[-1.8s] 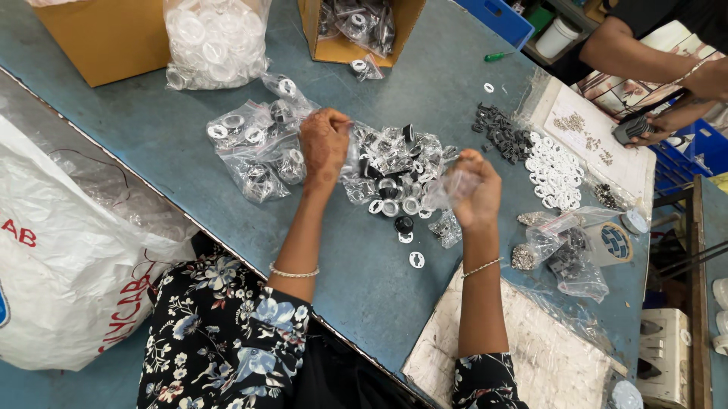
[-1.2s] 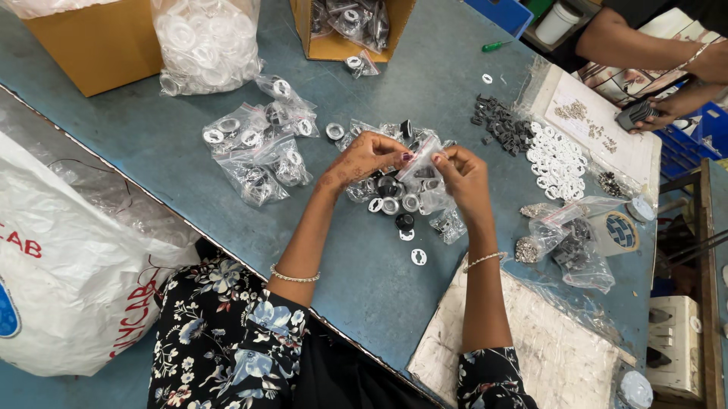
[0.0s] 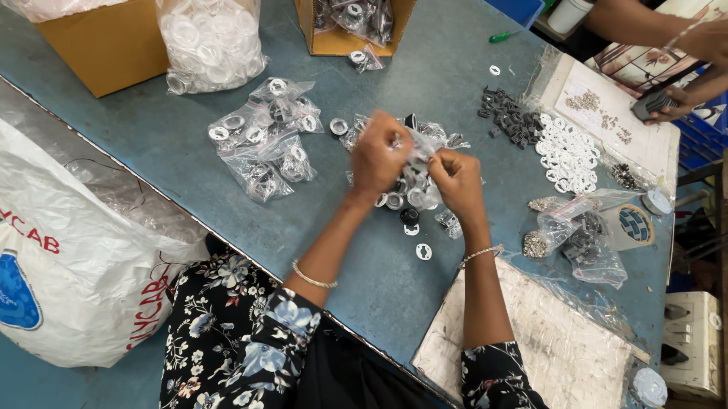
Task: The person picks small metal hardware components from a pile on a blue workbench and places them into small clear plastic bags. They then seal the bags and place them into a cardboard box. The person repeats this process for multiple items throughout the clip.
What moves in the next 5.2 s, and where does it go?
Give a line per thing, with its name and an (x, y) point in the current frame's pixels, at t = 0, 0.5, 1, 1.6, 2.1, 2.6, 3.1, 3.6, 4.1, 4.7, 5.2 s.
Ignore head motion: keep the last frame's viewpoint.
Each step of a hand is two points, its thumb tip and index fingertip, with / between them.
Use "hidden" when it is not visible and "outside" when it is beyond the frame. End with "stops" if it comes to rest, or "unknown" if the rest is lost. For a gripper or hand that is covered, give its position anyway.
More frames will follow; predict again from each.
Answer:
small clear zip bag of ring parts: (421, 165) (420, 160) (423, 153) (423, 155) (445, 150) (444, 151) (447, 150) (446, 152) (445, 151) (445, 153) (435, 155)
left hand: (413, 139)/(405, 139) (389, 115)/(384, 113) (391, 134)/(385, 132) (381, 129)/(382, 127) (405, 137)/(409, 136) (417, 148)/(419, 142) (426, 160)/(427, 140) (421, 150)/(428, 140) (428, 154)/(430, 153) (429, 153)/(436, 141) (423, 152)/(423, 148)
right hand: (429, 159)/(434, 175) (441, 146)/(413, 155) (454, 142)/(443, 150) (446, 138)/(443, 132) (483, 135)/(474, 144) (478, 137)/(470, 144) (473, 139)/(465, 142) (471, 141)/(463, 141) (465, 144)/(457, 146) (466, 143)/(460, 146) (454, 144)/(446, 146)

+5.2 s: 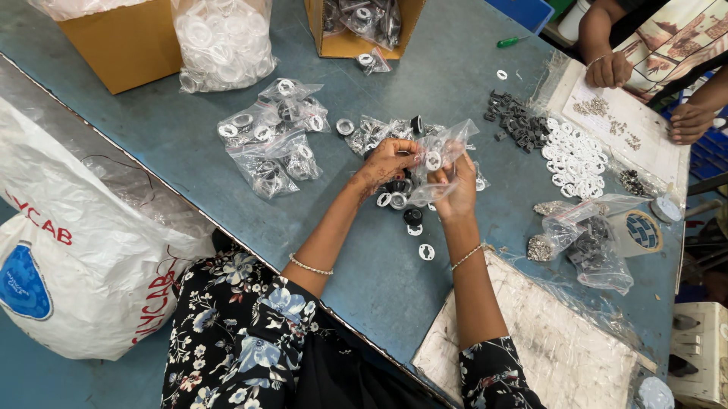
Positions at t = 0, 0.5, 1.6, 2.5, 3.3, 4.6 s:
small clear zip bag of ring parts: (441, 159) (452, 143) (301, 166) (347, 233) (360, 251) (359, 214)
small clear zip bag of ring parts: (268, 176) (268, 176) (268, 176) (386, 240) (360, 230) (393, 219)
left hand: (429, 155)/(430, 152) (397, 143)/(391, 131) (291, 156)/(290, 168) (369, 231)/(368, 229) (385, 257)/(377, 256) (375, 209)/(367, 211)
right hand: (461, 148)/(453, 150) (490, 139)/(476, 155) (310, 165)/(317, 152) (414, 234)/(406, 227) (387, 248)/(385, 259) (422, 226)/(390, 220)

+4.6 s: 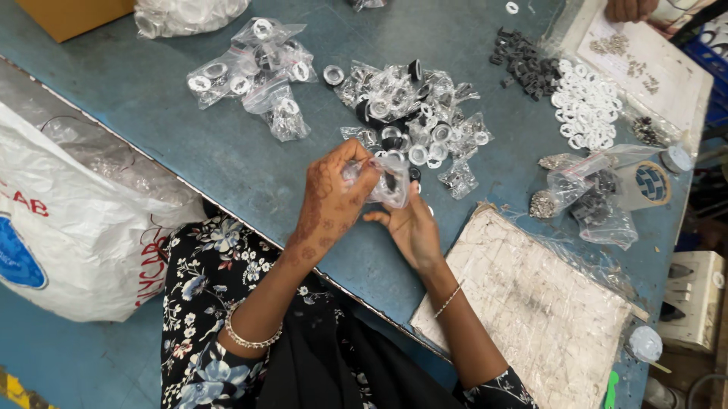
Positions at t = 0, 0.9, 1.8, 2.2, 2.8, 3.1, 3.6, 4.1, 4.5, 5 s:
small clear zip bag of ring parts: (353, 174) (376, 196) (268, 152) (301, 159) (347, 168) (376, 194) (377, 215) (361, 204) (364, 216) (356, 186)
small clear zip bag of ring parts: (389, 180) (481, 176) hidden hidden hidden hidden hidden hidden hidden hidden
small clear zip bag of ring parts: (282, 114) (282, 114) (282, 114) (278, 111) (379, 175) (374, 176) (370, 182) (371, 180) (374, 197) (372, 198)
left hand: (370, 168)/(362, 170) (392, 176)/(393, 172) (272, 139)/(264, 101) (309, 119)/(296, 111) (355, 142)/(357, 144) (391, 202)/(384, 182) (379, 221)/(380, 200) (381, 209)/(380, 205) (381, 214)/(384, 210) (370, 182)/(354, 169)
right hand: (420, 184)/(386, 178) (541, 169)/(528, 168) (401, 187)/(395, 177) (424, 177)/(415, 178) (411, 182)/(408, 185) (405, 187)/(408, 172) (408, 189)/(408, 168) (396, 198)/(401, 196) (395, 201)/(388, 215) (393, 206)/(391, 224)

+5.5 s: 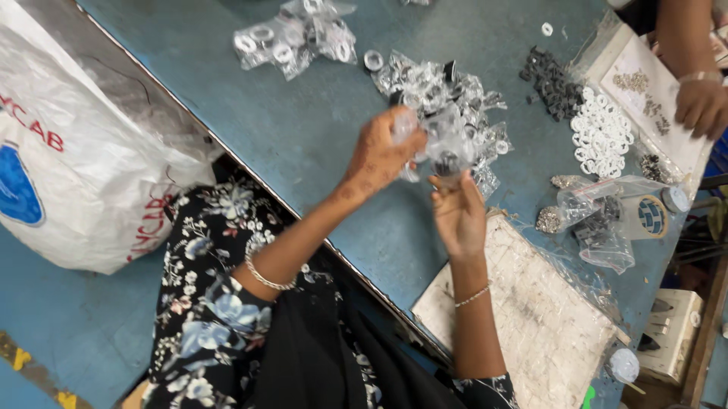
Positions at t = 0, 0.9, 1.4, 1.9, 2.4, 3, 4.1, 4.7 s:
small clear zip bag of ring parts: (404, 134) (364, 167) (343, 154) (352, 157) (368, 180) (348, 183) (363, 204) (350, 176)
small clear zip bag of ring parts: (446, 142) (516, 108) (357, 132) hidden hidden hidden hidden hidden
small clear zip bag of ring parts: (340, 44) (340, 44) (340, 44) (351, 55) (428, 168) (402, 173) (390, 200) (378, 192)
left hand: (429, 135)/(422, 136) (379, 154)/(377, 149) (352, 137)/(354, 133) (361, 151)/(355, 142) (394, 170)/(384, 168) (373, 179)/(372, 178) (382, 204)/(381, 198) (363, 177)/(353, 161)
right hand: (469, 175)/(457, 173) (550, 103)/(550, 101) (376, 110)/(367, 119) (362, 72)/(367, 46) (455, 174)/(448, 157) (427, 179)/(428, 160) (397, 196)/(390, 210) (388, 200)/(392, 214)

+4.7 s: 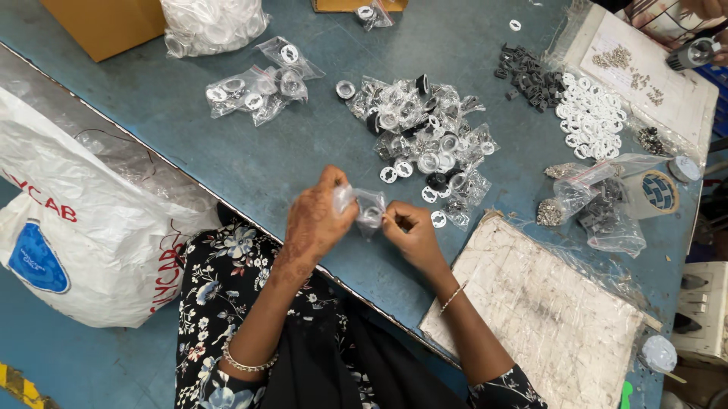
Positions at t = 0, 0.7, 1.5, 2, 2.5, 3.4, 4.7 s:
small clear zip bag of ring parts: (342, 200) (372, 174) (355, 191) (340, 191) (329, 177) (355, 201) (345, 202)
small clear zip bag of ring parts: (369, 211) (438, 152) (466, 83) (350, 168) hidden hidden hidden
small clear zip bag of ring parts: (291, 85) (291, 85) (291, 85) (291, 85) (291, 85) (385, 176) (363, 186)
left hand: (355, 198)/(343, 185) (389, 160)/(394, 150) (367, 180)/(370, 178) (349, 172)/(347, 149) (335, 173)/(326, 162) (378, 189)/(375, 186) (366, 197)/(367, 194)
right hand: (385, 217)/(391, 229) (467, 171)/(452, 162) (497, 79)/(494, 80) (388, 181)/(368, 163) (319, 106)/(317, 67) (394, 184)/(413, 164) (378, 187)/(370, 186)

